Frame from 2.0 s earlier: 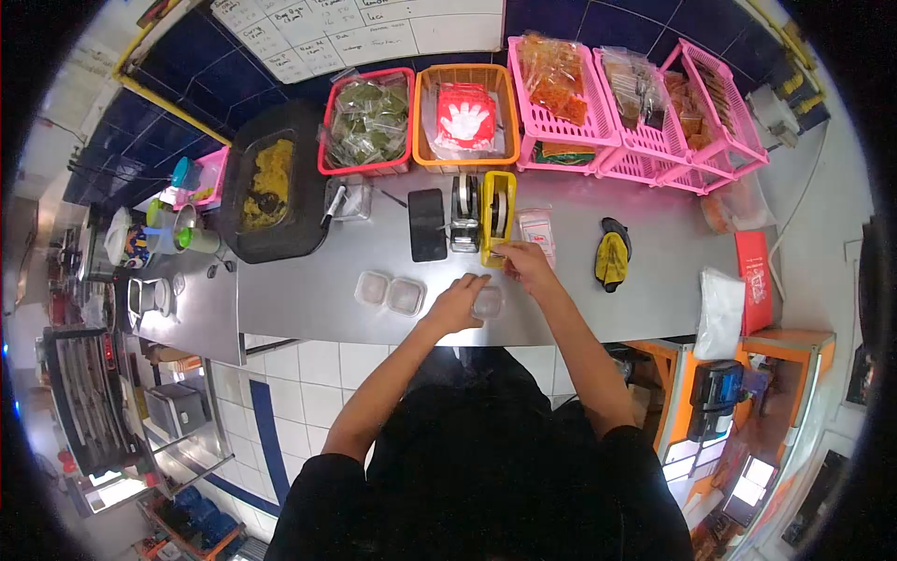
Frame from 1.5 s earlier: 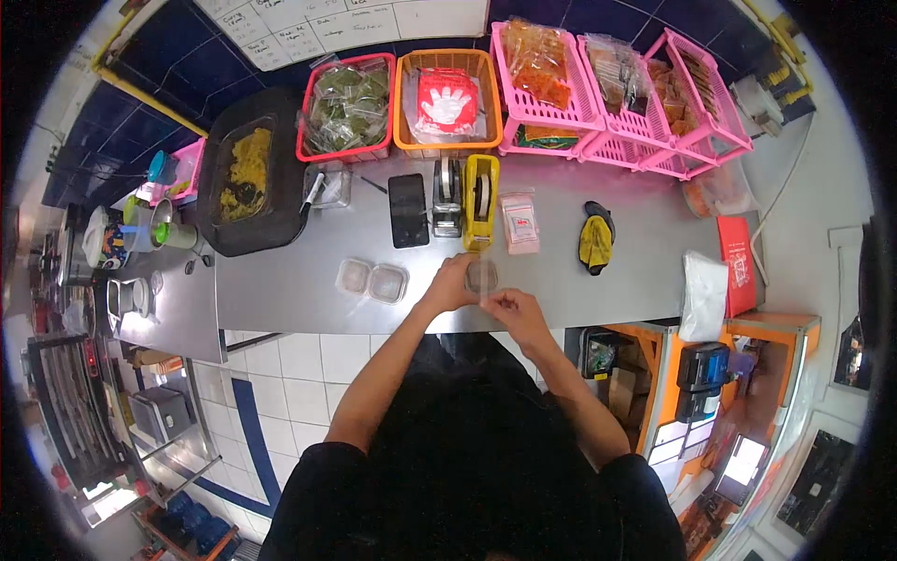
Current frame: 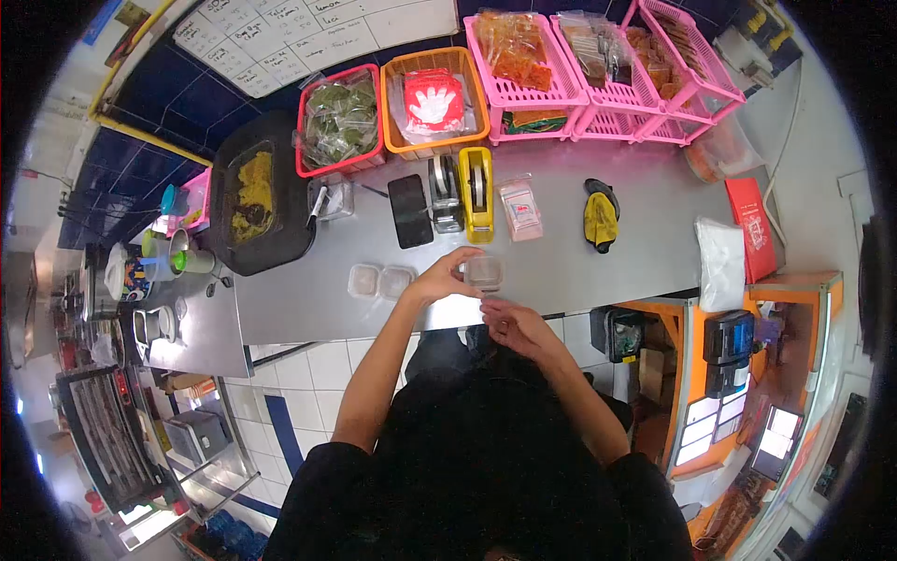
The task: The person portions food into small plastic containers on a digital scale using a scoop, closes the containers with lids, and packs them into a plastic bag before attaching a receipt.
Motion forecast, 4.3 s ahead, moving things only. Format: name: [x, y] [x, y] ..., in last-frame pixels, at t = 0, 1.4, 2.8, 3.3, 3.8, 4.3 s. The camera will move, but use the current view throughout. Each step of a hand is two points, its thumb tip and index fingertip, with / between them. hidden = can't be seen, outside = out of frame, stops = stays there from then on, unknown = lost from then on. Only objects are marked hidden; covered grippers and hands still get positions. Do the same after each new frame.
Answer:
small lidded plastic container: [482, 272] [484, 298] [481, 309] [498, 291] [549, 271] [552, 260]
small lidded plastic container: [397, 283] [397, 283] [397, 283] [397, 283] [401, 284] [473, 276]
left hand: [479, 297]/[483, 255] [480, 237]/[482, 237] [476, 299]/[491, 302] [495, 282]/[500, 282] [409, 301]/[408, 258] [467, 296]/[465, 251]
right hand: [495, 309]/[484, 305] [483, 305]/[484, 296] [480, 319]/[480, 301] [506, 291]/[501, 293] [554, 269]/[553, 293] [487, 219]/[485, 222]

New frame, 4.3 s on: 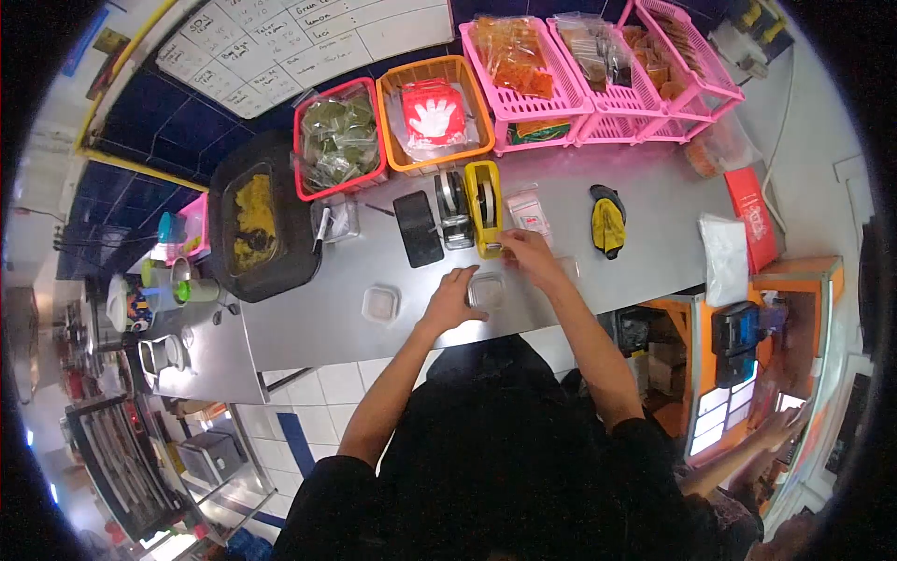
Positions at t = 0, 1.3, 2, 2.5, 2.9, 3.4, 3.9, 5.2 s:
small lidded plastic container: [486, 292] [492, 282] [493, 280] [493, 277] [494, 282] [496, 301] [490, 299] [537, 300]
left hand: [484, 314]/[478, 269] [491, 276]/[490, 265] [487, 273]/[488, 261] [485, 276]/[487, 262] [486, 273]/[489, 261] [490, 255]/[495, 258] [488, 262]/[489, 265] [470, 285]/[480, 292]
right hand: [499, 236]/[497, 238] [501, 313]/[508, 311] [500, 302]/[516, 296] [512, 286]/[517, 273] [497, 277]/[495, 280] [494, 305]/[496, 290] [489, 304]/[493, 287] [541, 302]/[540, 307]

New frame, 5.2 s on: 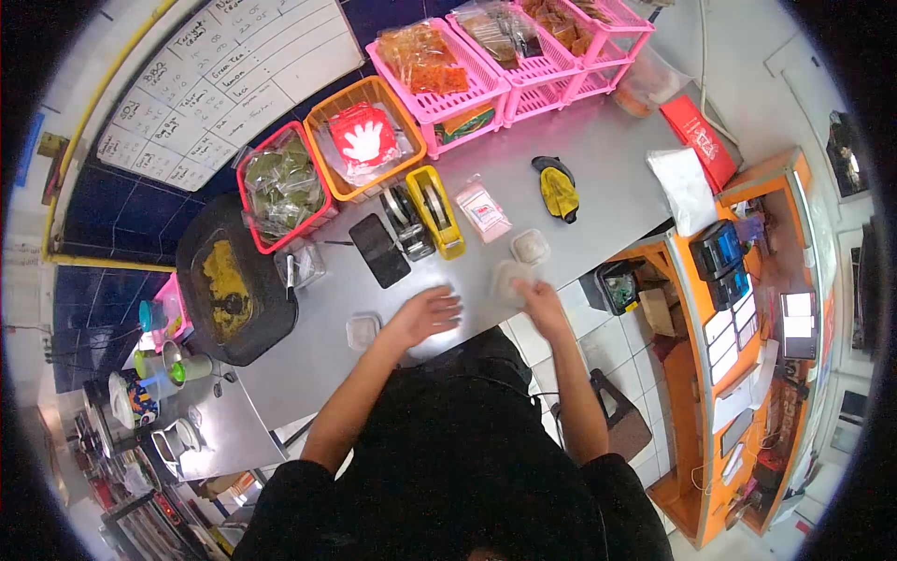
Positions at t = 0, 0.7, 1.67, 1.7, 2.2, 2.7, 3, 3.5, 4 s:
small lidded plastic container: [510, 283] [570, 239] stops
small lidded plastic container: [363, 332] [393, 324] [460, 295] [460, 294] [463, 284] stops
left hand: [440, 287]/[452, 292] [398, 342]/[388, 305] [460, 319]/[452, 277] [460, 319]/[452, 276] [469, 311]/[454, 265] [472, 310]/[457, 269] [469, 310]/[458, 266] [472, 310]/[457, 266] [468, 303]/[454, 264]
right hand: [514, 284]/[515, 289] [578, 221]/[585, 230] [474, 306]/[476, 304] [474, 310]/[477, 309] [487, 321]/[494, 318] [487, 316]/[493, 315] [483, 302]/[485, 296] [483, 313]/[477, 313] [474, 293]/[474, 298]

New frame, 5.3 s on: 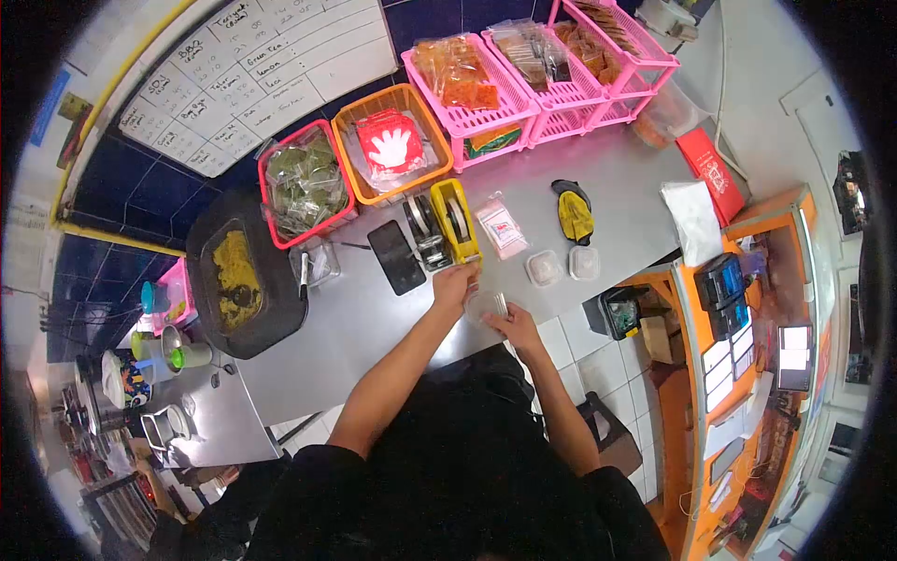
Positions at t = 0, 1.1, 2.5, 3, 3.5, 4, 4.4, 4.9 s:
small lidded plastic container: [486, 307] [497, 316] [550, 276] [566, 266] stops
clear plastic bag: hidden hidden hidden [696, 216] [691, 218] [771, 166] [725, 257] [682, 358]
left hand: [475, 264]/[475, 268] [475, 288]/[488, 296] [543, 270]/[540, 268] [523, 302]/[501, 295] [709, 236]/[701, 223] [716, 208]/[706, 200] [711, 233]/[717, 238] [661, 396]/[653, 387]
right hand: [486, 315]/[487, 310] [499, 324]/[500, 318] [579, 282]/[566, 245] [692, 222]/[691, 218] [689, 223]/[688, 224] [810, 192]/[798, 182] [791, 286]/[786, 286] [757, 367]/[750, 352]

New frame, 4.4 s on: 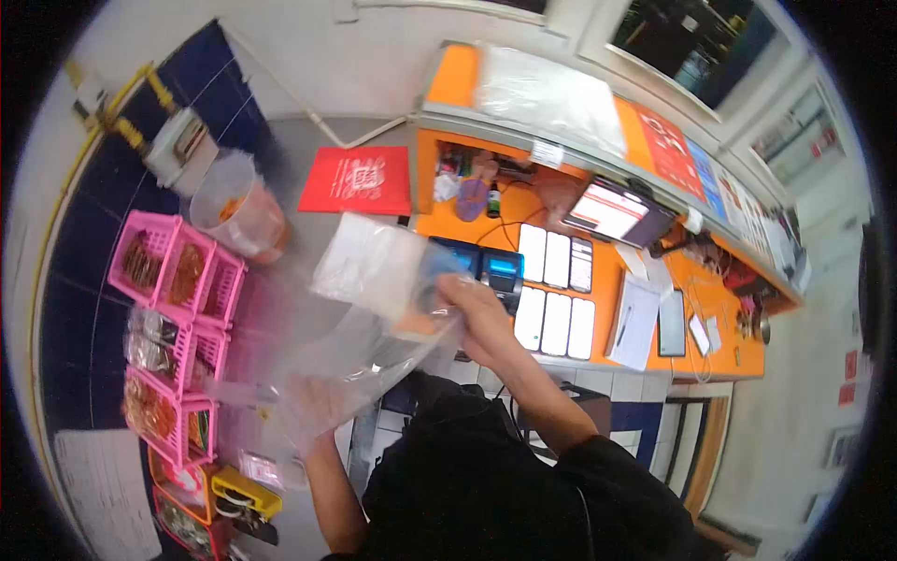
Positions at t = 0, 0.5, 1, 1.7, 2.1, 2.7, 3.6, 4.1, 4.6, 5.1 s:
clear plastic bag: [357, 344] [402, 490] [392, 521] [417, 502] [415, 524] outside outside [365, 555] [359, 515] [342, 529]
left hand: [293, 389]/[316, 362] [382, 560]/[381, 549] outside [459, 499]/[457, 506] [426, 546]/[429, 545] outside outside outside [355, 556]/outside [357, 545]/[357, 551]
right hand: [447, 277]/[439, 290] [470, 458]/[448, 446] [394, 506]/[398, 483] [478, 518]/[477, 509] [429, 539]/[426, 531] outside outside [354, 552]/[356, 548] [337, 491]/[346, 484] [332, 534]/[318, 529]

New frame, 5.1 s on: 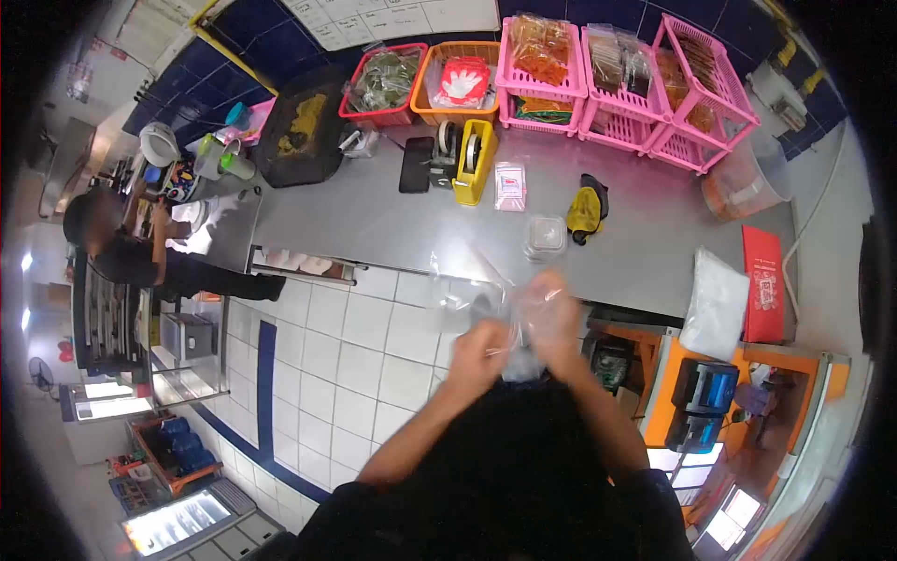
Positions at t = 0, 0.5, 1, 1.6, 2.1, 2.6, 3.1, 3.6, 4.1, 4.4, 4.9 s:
small lidded plastic container: [548, 233] [548, 233] [548, 233] [548, 233] [548, 233] [548, 233] [535, 223] [424, 235] [414, 224] [414, 224] hidden
small lidded plastic container: [545, 240] [545, 240] [545, 240] [545, 240] [545, 240] [545, 240] [545, 240] [545, 240] [544, 243] [535, 233] [416, 248]
clear plastic bag: [498, 302] [458, 320] [436, 303] [432, 217] [412, 234] [408, 219] [413, 227] [412, 227] [411, 224] [405, 221] [412, 224]
left hand: [515, 338]/[503, 336] [478, 316]/[469, 325] [411, 266]/[416, 261] [407, 217]/[406, 212] [359, 192]/[353, 185] [410, 248]/[425, 204] [385, 212]/[389, 186] [383, 200]/[387, 191] [383, 207]/[382, 195] [375, 221]/[372, 193] [365, 220]/[367, 207]
right hand: [520, 302]/[536, 289] [468, 305]/[477, 290] [465, 298]/[464, 289] [459, 159]/[456, 148] [457, 276]/[462, 244] [401, 225]/[398, 200] [539, 248]/[539, 200] [419, 255]/[434, 219] [526, 238]/[525, 190] [511, 236]/[515, 192] [396, 248]/[405, 212]

